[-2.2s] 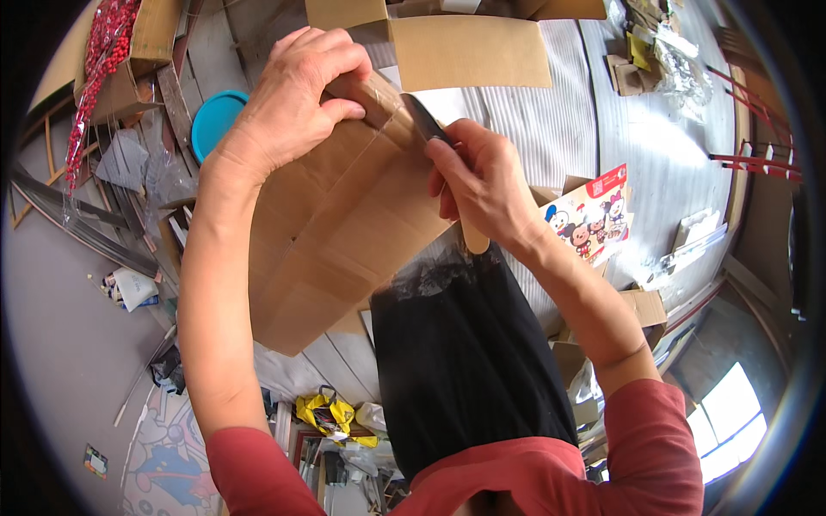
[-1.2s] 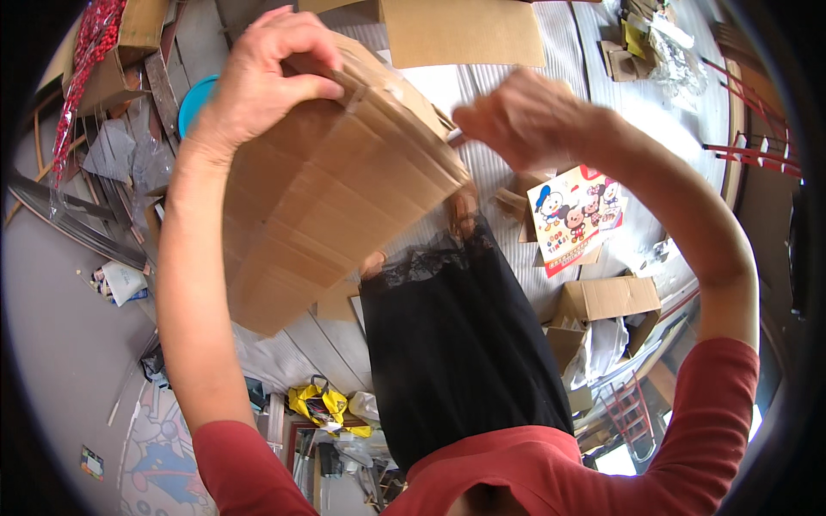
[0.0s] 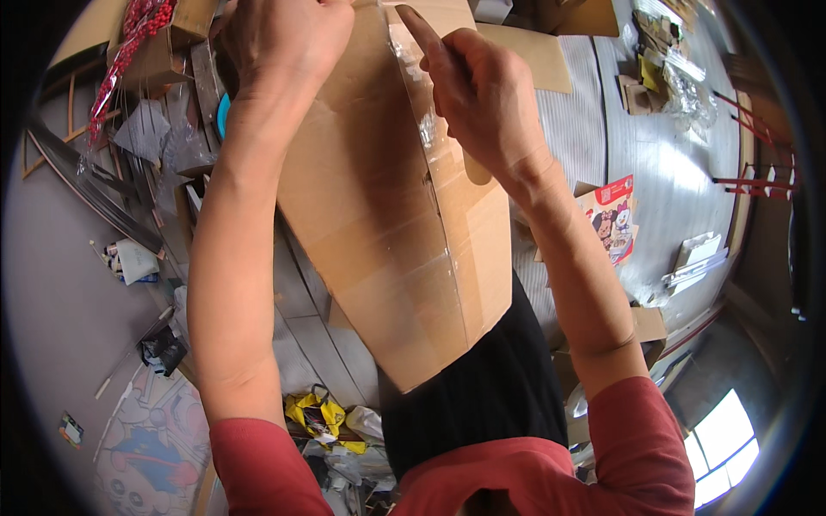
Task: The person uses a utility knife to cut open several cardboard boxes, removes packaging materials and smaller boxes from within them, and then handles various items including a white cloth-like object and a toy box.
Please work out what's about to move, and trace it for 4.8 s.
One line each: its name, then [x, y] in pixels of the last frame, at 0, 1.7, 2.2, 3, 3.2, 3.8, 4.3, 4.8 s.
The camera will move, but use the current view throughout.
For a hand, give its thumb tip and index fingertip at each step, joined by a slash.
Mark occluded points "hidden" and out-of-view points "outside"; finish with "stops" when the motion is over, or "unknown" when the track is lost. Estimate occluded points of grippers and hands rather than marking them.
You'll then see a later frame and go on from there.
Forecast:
large brown cardboard box marked 10: [394, 200] [345, 223] [315, 227] [264, 235] [272, 238] [265, 258] [283, 264] [281, 253]
knife with wooden handle: [441, 77] [539, 271] [433, 148] [433, 193] [436, 203] [485, 252] [487, 243] [469, 221]
left hand: outside [283, 2]/outside [149, 22]/[165, 3] [160, 184]/[161, 120] [175, 186]/[177, 112] [59, 91]/[66, 87] [148, 74]/[134, 81] [364, 397]/[380, 372]
right hand: [439, 53]/[450, 74] [505, 286]/[528, 277] [415, 209]/[437, 171] [415, 232]/[435, 222] [428, 244]/[444, 229] [488, 285]/[474, 231] [482, 284]/[471, 212] [464, 260]/[456, 184]

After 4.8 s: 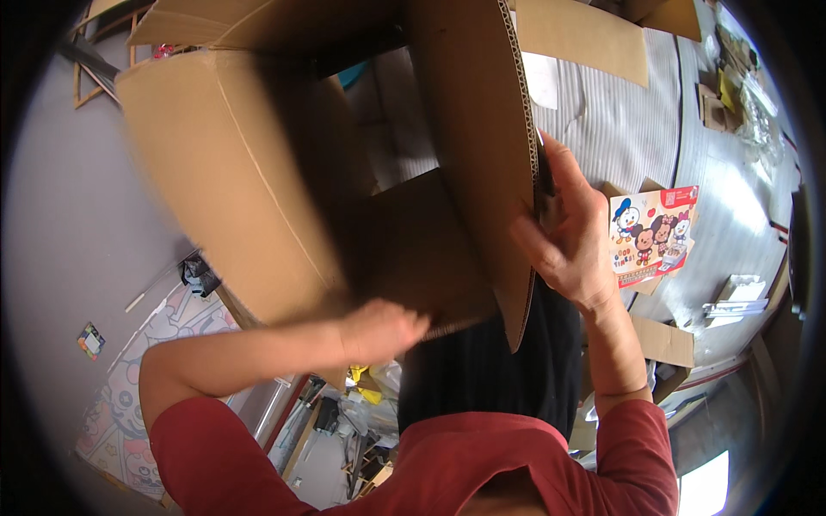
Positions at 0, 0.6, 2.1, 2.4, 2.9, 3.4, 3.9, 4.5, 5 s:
large brown cardboard box marked 10: [348, 174] [306, 148] [368, 209] [355, 202] [361, 195] [370, 212] [434, 228] [529, 231] hidden
knife with wooden handle: [543, 170] [397, 263] hidden [546, 109] hidden hidden hidden [743, 221] [783, 261]
left hand: [398, 339]/[420, 317] [261, 198]/[282, 171] [247, 384]/[233, 350] [233, 358]/[218, 329] [234, 371]/[223, 345] [236, 375]/[223, 349] [229, 367]/[215, 343] [195, 420]/[172, 396] unknown
right hand: [532, 209]/[535, 132] [393, 290]/[400, 220] [488, 107]/[474, 112] [547, 84]/[516, 84] [469, 89]/[452, 96] [488, 128]/[473, 128] [597, 157]/[581, 151] [733, 201]/[731, 203] [776, 246]/[784, 238]

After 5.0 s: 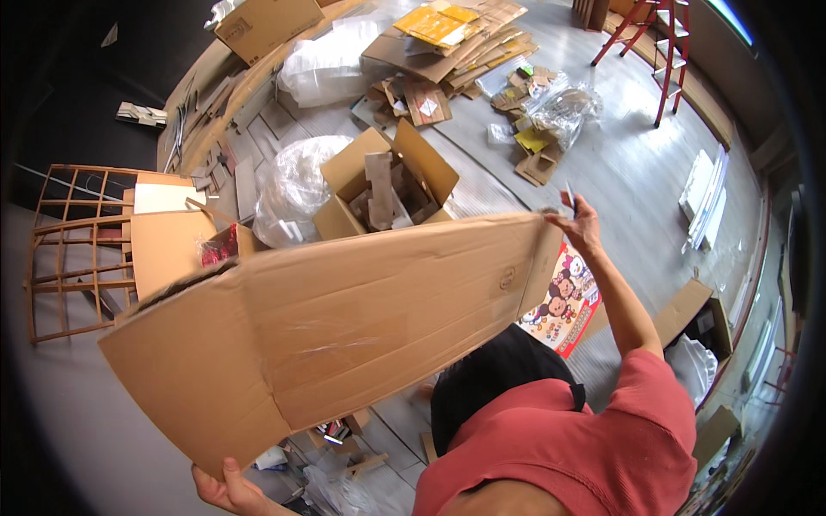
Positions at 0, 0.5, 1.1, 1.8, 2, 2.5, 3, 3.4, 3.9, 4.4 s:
large brown cardboard box marked 10: [348, 322] [326, 257] [406, 191] [621, 112] [619, 97] [592, 40] [575, 1] outside outside outside
knife with wooden handle: [572, 206] [508, 263] hidden hidden hidden hidden hidden hidden hidden hidden
yellow-taped flattened cardboard bundle: [436, 26] [436, 26] [436, 26] [436, 26] [436, 26] [436, 26] [436, 26] [436, 26] [434, 19] [392, 16]
left hand: [231, 457]/[211, 443] [175, 372]/[158, 361] [356, 235]/[320, 218] [393, 290]/[384, 282] [390, 273]/[385, 269] [435, 173]/[433, 175] [445, 105]/[441, 107] [438, 64]/[431, 70] [436, 43]/[435, 49] [376, 47]/[381, 55]
right hand: [548, 220]/[559, 198] [501, 299]/[501, 270] [536, 273]/[542, 262] [703, 159]/[703, 146] [683, 118]/[681, 109] [646, 49]/[643, 46] [616, 8]/[617, 6] outside outside outside

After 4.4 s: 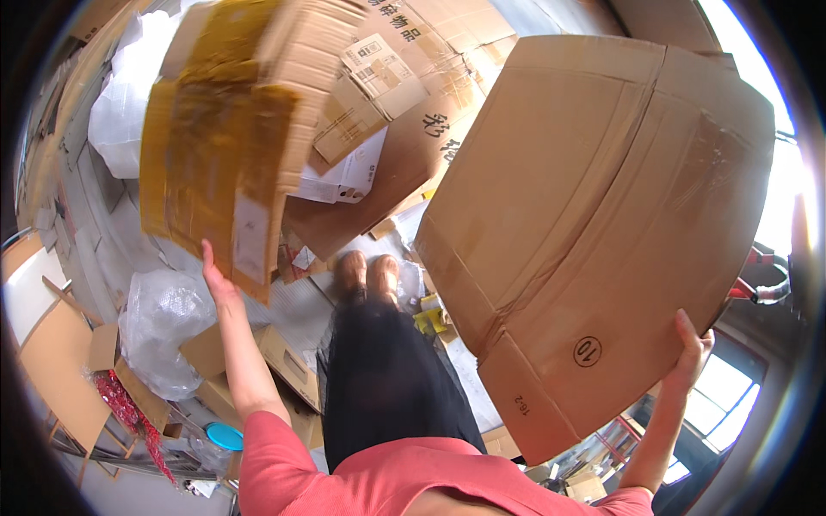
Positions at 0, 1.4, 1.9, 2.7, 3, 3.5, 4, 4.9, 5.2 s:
large brown cardboard box marked 10: [594, 232] [490, 211] [467, 206] [415, 172] [419, 162] [414, 133] [380, 129] [370, 133] [374, 140]
knife with wooden handle: hidden hidden hidden [538, 230] [525, 202] [379, 207] [347, 202] [414, 181] [428, 197]
yellow-taped flattened cardboard bundle: [239, 142] [318, 91] [292, 75] [219, 180] [253, 239] [262, 298] [265, 336] [261, 290] [252, 269]
left hand: [204, 239]/[217, 228] [303, 109]/[296, 115] [266, 71]/[262, 65] [183, 234]/[193, 225] [225, 304]/[234, 295] [248, 371]/[257, 359] [280, 419]/[282, 406] [217, 348]/[217, 333] [192, 289]/[199, 276]
right hand: [682, 313]/[682, 304] [634, 265]/[625, 267] [610, 272]/[603, 269] [533, 209]/[534, 217] [516, 188]/[518, 190] [376, 211]/[376, 186] [357, 194]/[350, 172] [409, 184]/[395, 170] [431, 195]/[404, 176]

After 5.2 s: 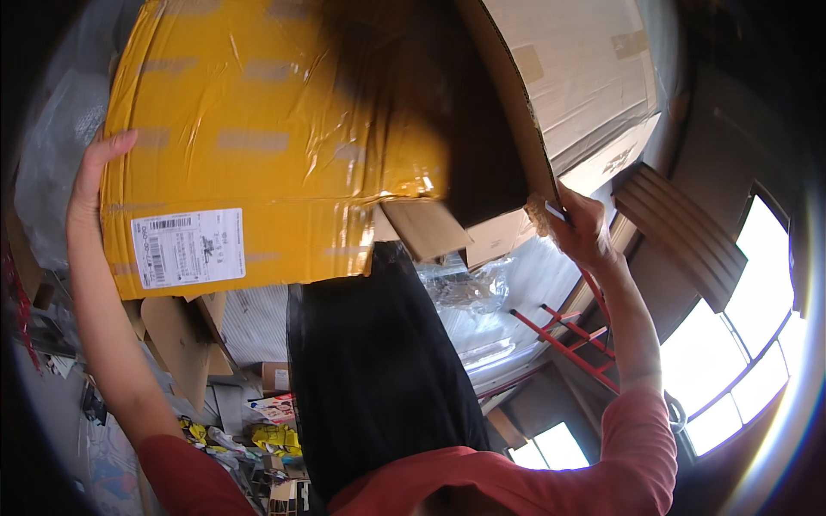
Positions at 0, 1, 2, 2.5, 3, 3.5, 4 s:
large brown cardboard box marked 10: [549, 110] [515, 78] [518, 72] [506, 71] [529, 81] [574, 96] [560, 86]
yellow-taped flattened cardboard bundle: [271, 148] [467, 129] [508, 99] stops
flattened white product box: hidden hidden outside [165, 86] stops
flattened brown box with red tape and label: [303, 136] [303, 136] [303, 136] [303, 136] [307, 133] [345, 145] hidden
left hand: [131, 131]/[152, 111] [459, 116]/[456, 101] outside [193, 94]/[203, 102] [286, 134]/[281, 130] [280, 121]/[271, 107] [458, 96]/[426, 81]
right hand: [559, 212]/[553, 173] [563, 238]/[557, 207] [582, 260]/[582, 254] [570, 231]/[569, 225] [589, 233]/[591, 233] [603, 251]/[611, 239] [598, 244]/[610, 225]

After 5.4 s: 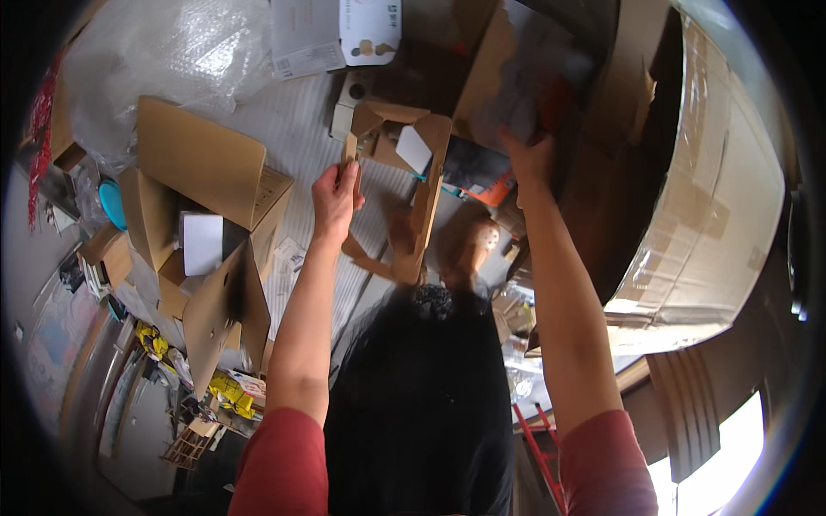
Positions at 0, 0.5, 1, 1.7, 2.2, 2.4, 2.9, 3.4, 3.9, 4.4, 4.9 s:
large brown cardboard box marked 10: [678, 200] [678, 200] [678, 200] [693, 236] [697, 218] [672, 191] stops
knife with wooden handle: hidden [507, 174] [586, 254] [697, 352] [682, 393] [686, 349] hidden hidden hidden hidden hidden
flattened white product box: [336, 31] [336, 31] [336, 31] [336, 31] [336, 31] [336, 31] [336, 31] [334, 40] [340, 75] hidden hidden
brown cardboard frame insert: [391, 191] [403, 188] [420, 187] [631, 252] hidden hidden hidden hidden hidden hidden hidden
torn white and navy carton: [497, 103] [473, 108] [467, 124] [467, 124] [467, 124] [467, 124] [460, 114] [474, 129] [513, 152] [431, 106] [402, 115]
left hand: [352, 164]/[356, 175] [372, 167]/[380, 178] [378, 171]/[387, 178] [622, 199]/[618, 187] [706, 215]/[707, 190] [606, 135]/[604, 111] [325, 42]/[327, 73] [310, 34]/[309, 41] [343, 128]/[338, 120] [359, 188]/[334, 177] [347, 130]/[326, 108]
right hand: [504, 132]/[528, 127] [481, 130]/[497, 129] [567, 240]/[608, 201] [694, 331]/[712, 305] [689, 352]/[701, 335] [680, 314]/[681, 298] [461, 148]/[491, 148] [478, 186]/[485, 181] [602, 270]/[605, 256] [452, 128]/[484, 114] [436, 130]/[453, 121]

